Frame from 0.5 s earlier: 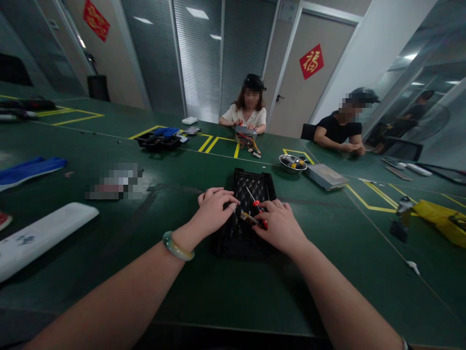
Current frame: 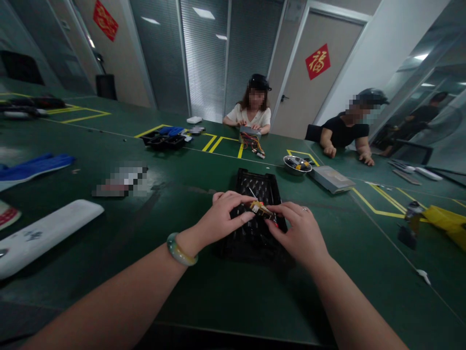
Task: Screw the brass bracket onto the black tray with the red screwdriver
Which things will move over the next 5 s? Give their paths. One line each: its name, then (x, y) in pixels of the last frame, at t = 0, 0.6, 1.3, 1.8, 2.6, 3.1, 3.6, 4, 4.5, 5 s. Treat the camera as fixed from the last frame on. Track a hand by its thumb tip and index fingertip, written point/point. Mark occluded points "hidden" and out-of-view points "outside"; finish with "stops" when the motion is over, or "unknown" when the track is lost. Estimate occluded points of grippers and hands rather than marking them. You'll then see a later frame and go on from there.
red and black screwdriver: (261, 204) (261, 204) (261, 204) (261, 204) (261, 206) (261, 206) (265, 203) (287, 198) (296, 208) (293, 207)
brass bracket: (261, 209) (260, 212) (244, 251) (242, 252) (250, 255) stops
left hand: (252, 215)/(256, 202) (256, 220)/(259, 199) (243, 207)/(248, 197) (244, 211)/(248, 201) (244, 214)/(247, 215) (247, 229)/(243, 224) (247, 223)/(245, 220) (245, 212)/(239, 216) (242, 215)/(244, 215) (241, 229)/(240, 231)
right hand: (270, 220)/(267, 210) (271, 216)/(267, 214) (256, 249)/(254, 250) (253, 250)/(252, 253) (268, 220)/(270, 208) (269, 226)/(270, 211) (280, 217)/(276, 212) (318, 197)/(306, 200) (320, 199)/(312, 209) (315, 198)/(309, 207)

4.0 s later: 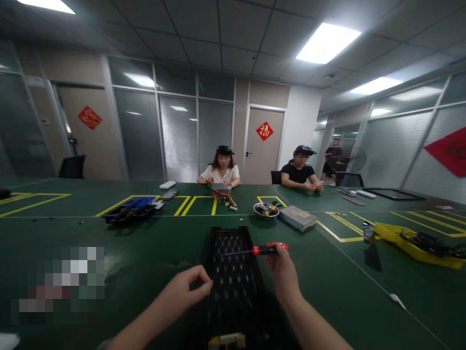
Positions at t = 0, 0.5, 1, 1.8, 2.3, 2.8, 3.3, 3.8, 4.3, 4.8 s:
red and black screwdriver: (257, 251) (266, 259) (262, 260) (252, 272) (248, 278) stops
left hand: (213, 282)/(208, 289) (211, 287)/(215, 286) (210, 306)/(210, 310) (211, 328)/(207, 332) (211, 325)/(205, 333) (209, 323)/(204, 334) (209, 319)/(208, 328) stops
right hand: (277, 245)/(271, 249) (280, 246)/(277, 257) (276, 246)/(274, 256) (268, 248)/(263, 258) (263, 252)/(258, 261) (259, 255)/(253, 265) stops

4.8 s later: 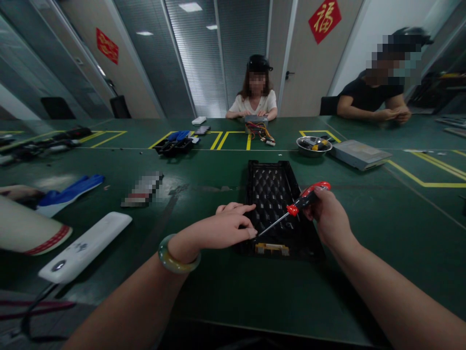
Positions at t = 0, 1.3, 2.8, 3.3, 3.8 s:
left hand: (257, 232)/(253, 238) (258, 237)/(252, 239) (259, 224)/(257, 235) stops

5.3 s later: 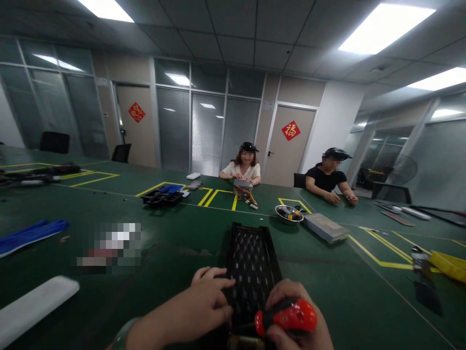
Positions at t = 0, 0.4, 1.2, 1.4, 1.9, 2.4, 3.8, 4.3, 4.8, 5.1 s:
red and black screwdriver: (265, 322) (265, 313) (264, 312) (264, 305) (266, 299) (263, 307) (262, 303) (285, 278) (288, 275) (292, 273)
right hand: (272, 327)/(274, 308) (271, 313)/(272, 299) (273, 299)/(274, 292) (273, 288)/(276, 284) (273, 278)/(278, 277) (273, 289)/(277, 283) (259, 303)/(292, 245) (286, 265)/(292, 249) (287, 263)/(296, 251) (294, 259)/(300, 250)

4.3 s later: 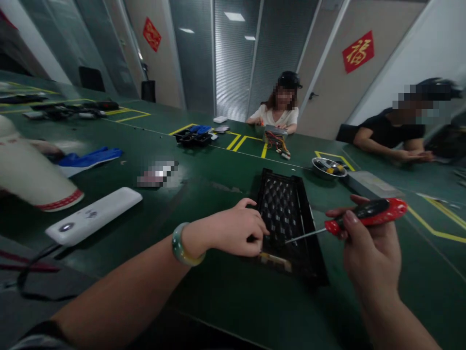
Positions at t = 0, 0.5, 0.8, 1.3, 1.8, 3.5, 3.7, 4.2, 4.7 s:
red and black screwdriver: (336, 226) (337, 224) (343, 223) (333, 224) (342, 219) (330, 211) (328, 213) stops
right hand: (344, 214)/(353, 199) (340, 212)/(355, 202) (351, 209)/(361, 202) (347, 207)/(345, 207) (356, 208)/(359, 209) (339, 208)/(336, 210) (333, 208)/(335, 213) stops

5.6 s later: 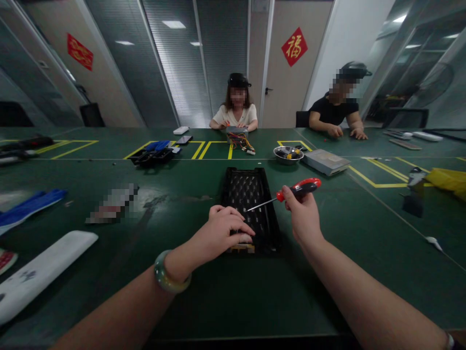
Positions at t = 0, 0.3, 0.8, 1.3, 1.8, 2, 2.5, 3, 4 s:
red and black screwdriver: (282, 196) (285, 199) (289, 199) (288, 199) (289, 199) (295, 199) (280, 224) (284, 215) (282, 220)
brass bracket: (242, 248) (255, 250) (262, 252) (257, 253) (251, 253) (250, 253) hidden hidden hidden
left hand: (251, 239)/(254, 237) (259, 245)/(262, 244) (261, 246)/(264, 244) stops
right hand: (284, 187)/(291, 193) (285, 188)/(291, 190) (288, 187)/(294, 189) (286, 186)/(293, 189) (288, 185)/(293, 189) (297, 184)/(300, 187) (279, 214)/(282, 209) (284, 205)/(286, 200) (283, 211)/(278, 207)

